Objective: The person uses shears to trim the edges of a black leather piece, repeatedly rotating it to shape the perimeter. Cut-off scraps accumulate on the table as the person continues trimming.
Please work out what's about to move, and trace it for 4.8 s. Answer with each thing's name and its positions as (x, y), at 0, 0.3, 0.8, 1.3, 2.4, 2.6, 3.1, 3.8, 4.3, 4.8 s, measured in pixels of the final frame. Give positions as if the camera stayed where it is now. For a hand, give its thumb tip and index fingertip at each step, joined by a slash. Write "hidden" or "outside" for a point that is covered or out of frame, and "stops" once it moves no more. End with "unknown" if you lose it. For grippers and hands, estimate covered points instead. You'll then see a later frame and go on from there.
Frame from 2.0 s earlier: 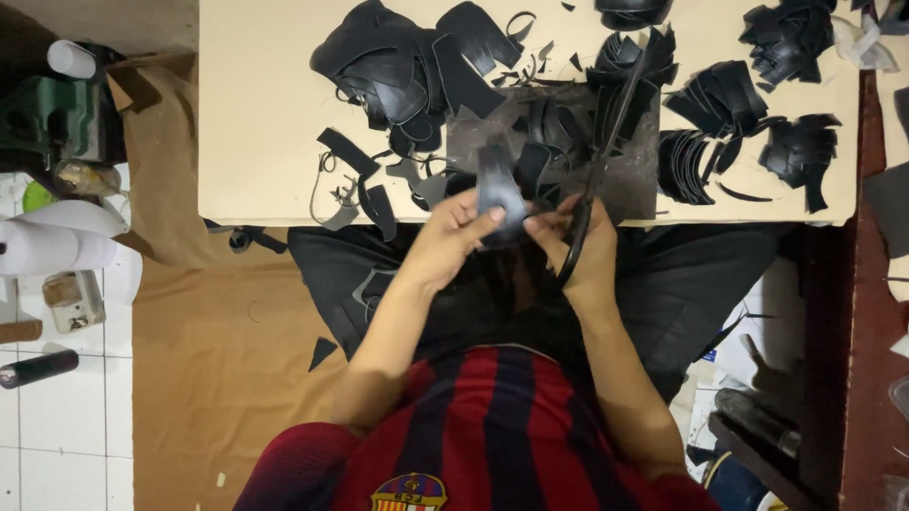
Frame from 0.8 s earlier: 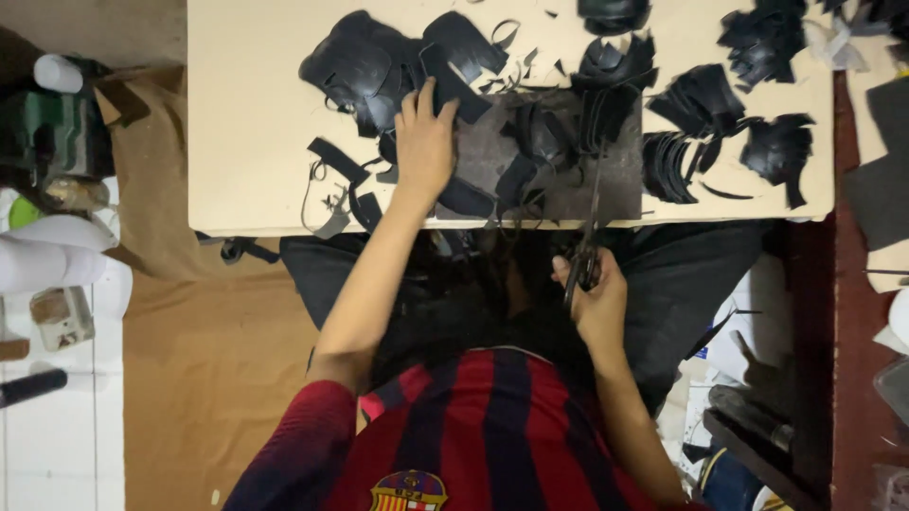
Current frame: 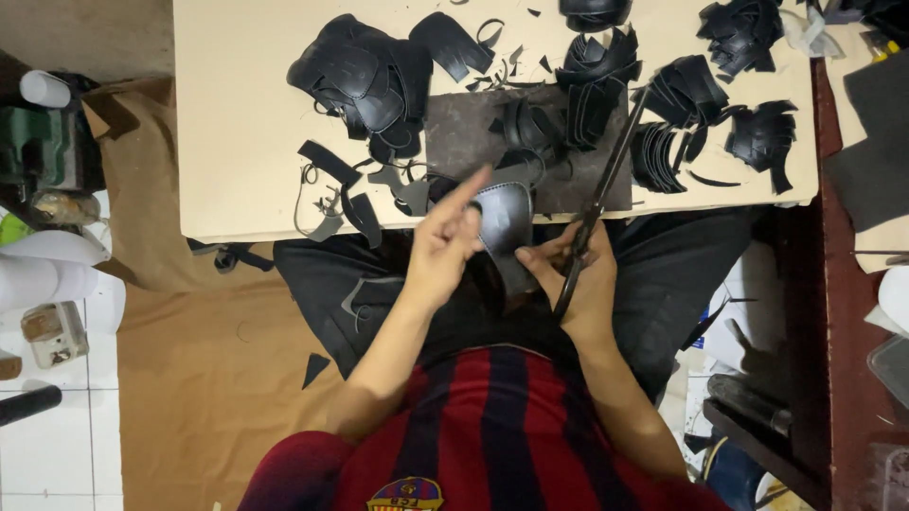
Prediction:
large black-handled shears: (592, 213) (584, 222) (531, 294) (525, 289) (534, 284) (534, 284) (538, 289) (532, 299) stops
stitched tapered black leather piece: (503, 220) (488, 213) (435, 152) (467, 184) (486, 206) (486, 208) (491, 217) (472, 219) (485, 229) (485, 234)
left hand: (476, 213)/(482, 179) (494, 228)/(498, 204) (479, 217)/(463, 155) (506, 244)/(489, 171) (512, 246)/(490, 173) (516, 247)/(489, 172) (499, 231)/(476, 168) (474, 207)/(436, 126) (484, 213)/(488, 174) (505, 231)/(501, 216)
right hand: (524, 248)/(560, 246) (517, 264)/(551, 246) (538, 341)/(501, 305) (566, 350)/(495, 303) (585, 352)/(501, 303) (566, 344)/(504, 318) (583, 348)/(505, 292) (557, 364)/(522, 349) (570, 368)/(512, 336) (591, 360)/(494, 320)

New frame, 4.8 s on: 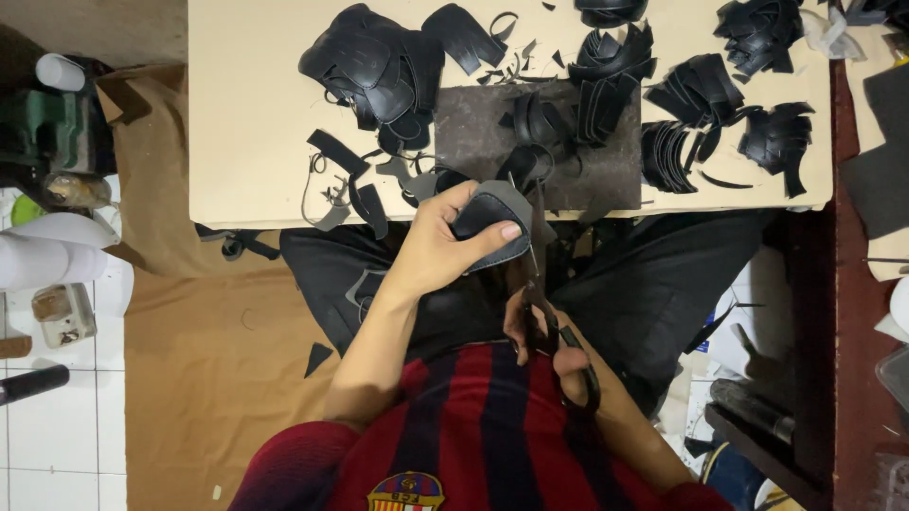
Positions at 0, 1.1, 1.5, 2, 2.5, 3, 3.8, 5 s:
large black-handled shears: (541, 294) (537, 294) (543, 304) (551, 316) (531, 291) (536, 291) (539, 282) (539, 294)
stitched tapered black leather piece: (490, 227) (488, 235) (478, 241) (455, 241) (470, 183) (474, 186) (483, 188) (495, 196)
left hand: (511, 226)/(507, 211) (520, 250)/(501, 199) (510, 255)/(498, 216) (463, 244)/(485, 211) (521, 204)/(507, 174) (515, 210)/(498, 173) (528, 221)/(508, 173) (520, 234)/(514, 158)
right hand: (593, 359)/(497, 316) (593, 357)/(507, 326) (597, 362)/(530, 361) (612, 360)/(551, 373) (539, 359)/(511, 333) (560, 356)/(509, 328) (599, 348)/(514, 283) (594, 370)/(506, 317)

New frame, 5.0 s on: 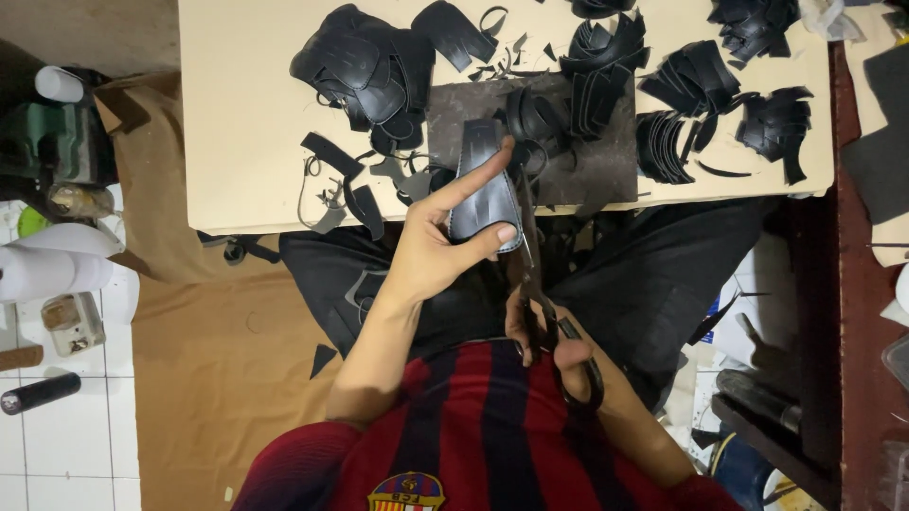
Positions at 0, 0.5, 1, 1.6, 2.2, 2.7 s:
large black-handled shears: (535, 287) (528, 290) (535, 285) (539, 281) (551, 261) (633, 192)
stitched tapered black leather piece: (484, 189) (473, 192) (486, 210) (498, 224) (492, 227) (493, 189)
left hand: (511, 226)/(502, 149) (492, 198)/(472, 130) (513, 223)/(494, 143) (504, 220)/(491, 149) (494, 220)/(448, 136) (406, 206)/(454, 167)
right hand: (592, 362)/(503, 312) (582, 356)/(496, 312) (589, 351)/(499, 323) (585, 337)/(505, 288) (538, 308)/(516, 296) (532, 212)/(572, 202)

